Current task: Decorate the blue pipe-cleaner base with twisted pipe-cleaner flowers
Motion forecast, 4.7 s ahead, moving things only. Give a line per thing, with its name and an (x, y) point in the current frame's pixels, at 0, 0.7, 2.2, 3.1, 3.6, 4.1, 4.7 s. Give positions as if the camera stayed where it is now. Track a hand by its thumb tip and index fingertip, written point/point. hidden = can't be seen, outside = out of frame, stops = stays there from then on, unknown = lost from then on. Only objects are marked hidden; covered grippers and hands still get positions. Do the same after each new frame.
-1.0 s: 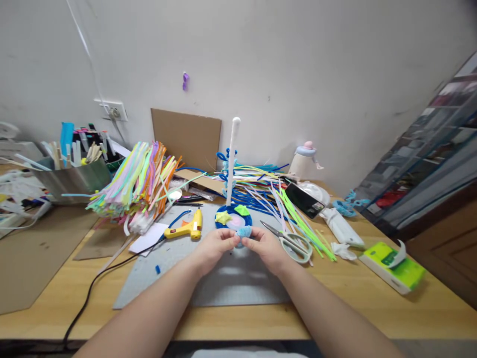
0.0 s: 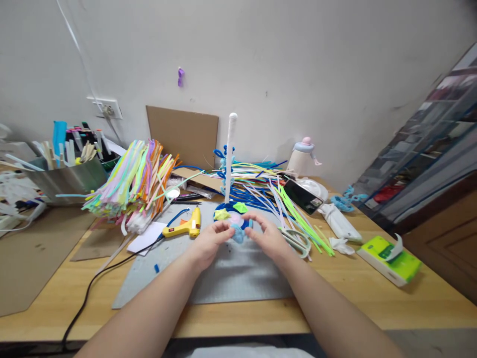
left hand: (236, 230)/(234, 231) (241, 235)/(237, 237) (234, 224)/(235, 225) (239, 233)/(238, 234) (239, 235)/(242, 239) (240, 237)/(239, 237) (238, 232)/(240, 230)
right hand: (245, 228)/(244, 219) (240, 233)/(239, 234) (252, 244)/(240, 252) (239, 234)/(242, 237) (241, 234)/(240, 238) (243, 237)/(244, 242) (242, 237)/(243, 231)

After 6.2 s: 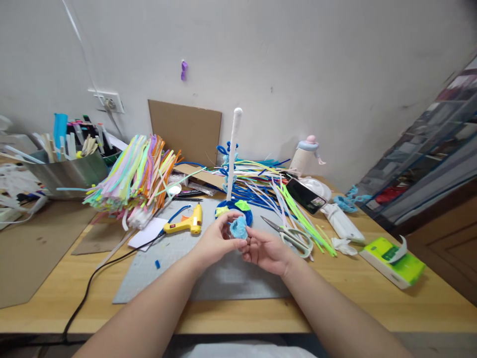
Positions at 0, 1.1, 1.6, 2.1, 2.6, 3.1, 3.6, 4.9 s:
light blue pipe-cleaner flower: (238, 229) (240, 235) (240, 238) (239, 238) (240, 239) (241, 240) (239, 241) (244, 232)
left hand: (247, 244)/(243, 218) (238, 229)/(234, 231) (237, 234)/(234, 236) (237, 238)/(236, 240) (235, 239)/(232, 245) (238, 237)/(235, 242) (236, 241)/(236, 245) (240, 232)/(236, 233)
right hand: (245, 228)/(239, 233) (242, 232)/(238, 229) (237, 238)/(239, 236) (239, 238)/(236, 241) (240, 240)/(241, 245) (242, 241)/(241, 245) (240, 243)/(244, 249) (241, 237)/(241, 234)

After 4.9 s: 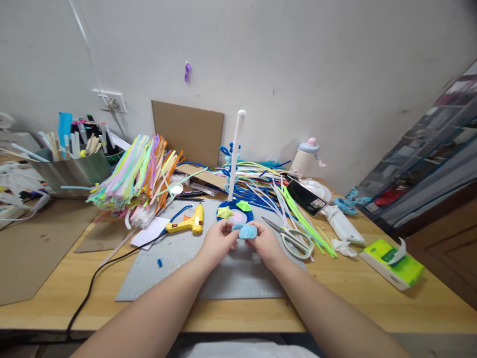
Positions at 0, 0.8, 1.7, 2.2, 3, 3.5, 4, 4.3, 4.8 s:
left hand: (242, 232)/(238, 233) (239, 233)/(238, 238) (242, 230)/(241, 231) (237, 230)/(235, 236) (238, 234)/(237, 240) (239, 236)/(237, 240) (233, 230)/(234, 234) (237, 235)/(239, 238) (236, 239)/(236, 246)
right hand: (243, 236)/(243, 233) (246, 240)/(238, 238) (245, 231)/(243, 226) (245, 224)/(244, 229) (244, 235)/(239, 235) (244, 237)/(242, 239) (247, 233)/(241, 222) (245, 235)/(238, 232) (245, 239)/(241, 241)

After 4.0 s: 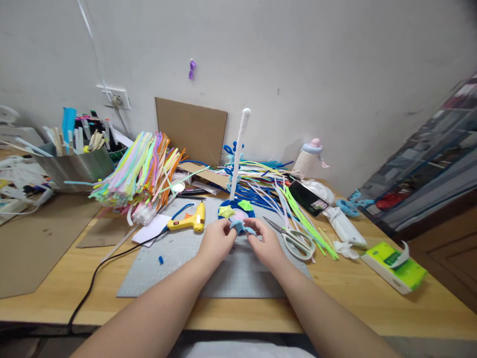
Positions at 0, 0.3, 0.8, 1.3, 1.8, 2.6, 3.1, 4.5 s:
light blue pipe-cleaner flower: (241, 228) (245, 232) (246, 237) (245, 237) (243, 237) (238, 226) (238, 225) (243, 226)
left hand: (234, 229)/(235, 233) (238, 235)/(241, 237) (237, 239)/(237, 246) (238, 240)/(237, 246) (237, 237)/(239, 242) (233, 226)/(234, 230) (243, 227)/(239, 232) (244, 234)/(243, 221)
right hand: (248, 233)/(243, 222) (246, 234)/(239, 232) (246, 238)/(242, 240) (246, 240)/(243, 243) (244, 238)/(241, 238) (242, 230)/(241, 219) (243, 229)/(242, 232) (248, 226)/(246, 229)

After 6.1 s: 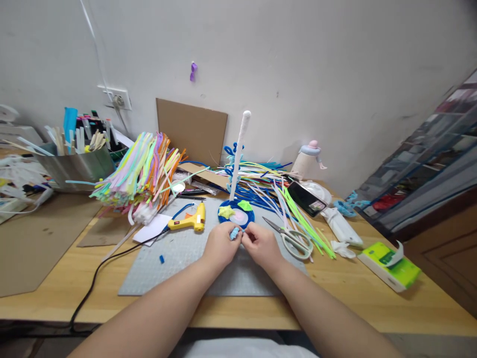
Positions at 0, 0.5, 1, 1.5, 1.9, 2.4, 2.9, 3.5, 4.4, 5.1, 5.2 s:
light blue pipe-cleaner flower: (236, 233) (241, 228) (241, 231) (240, 230) (236, 228) (242, 224) (244, 231) (246, 227) (244, 228) (242, 222) (242, 222)
left hand: (240, 233)/(243, 233) (242, 228)/(239, 228) (238, 234)/(240, 235) (235, 232)/(236, 231) (229, 228)/(238, 223) (239, 223)/(245, 216) (250, 244)/(249, 219) (246, 232)/(240, 229) (244, 229)/(241, 233) (242, 227)/(244, 228) (242, 226)/(244, 228)
right hand: (246, 234)/(247, 241) (242, 229)/(242, 233) (244, 234)/(241, 236) (238, 232)/(238, 232) (239, 230)/(234, 230) (248, 221)/(238, 226) (248, 224)/(240, 231) (251, 222)/(249, 222) (248, 229)/(245, 232) stops

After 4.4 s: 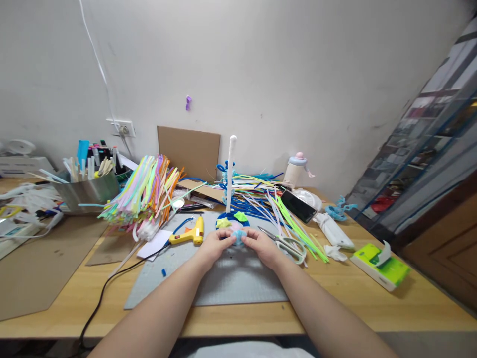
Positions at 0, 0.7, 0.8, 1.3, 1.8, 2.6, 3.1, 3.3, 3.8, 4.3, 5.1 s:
right hand: (242, 237)/(240, 240) (240, 238)/(236, 241) (240, 238)/(238, 242) (237, 243)/(239, 247) (239, 246)/(238, 251) (240, 239)/(240, 245) (240, 240)/(236, 239) (239, 243)/(236, 242) (239, 241)/(234, 240) (238, 244)/(235, 246) (238, 244)/(240, 245)

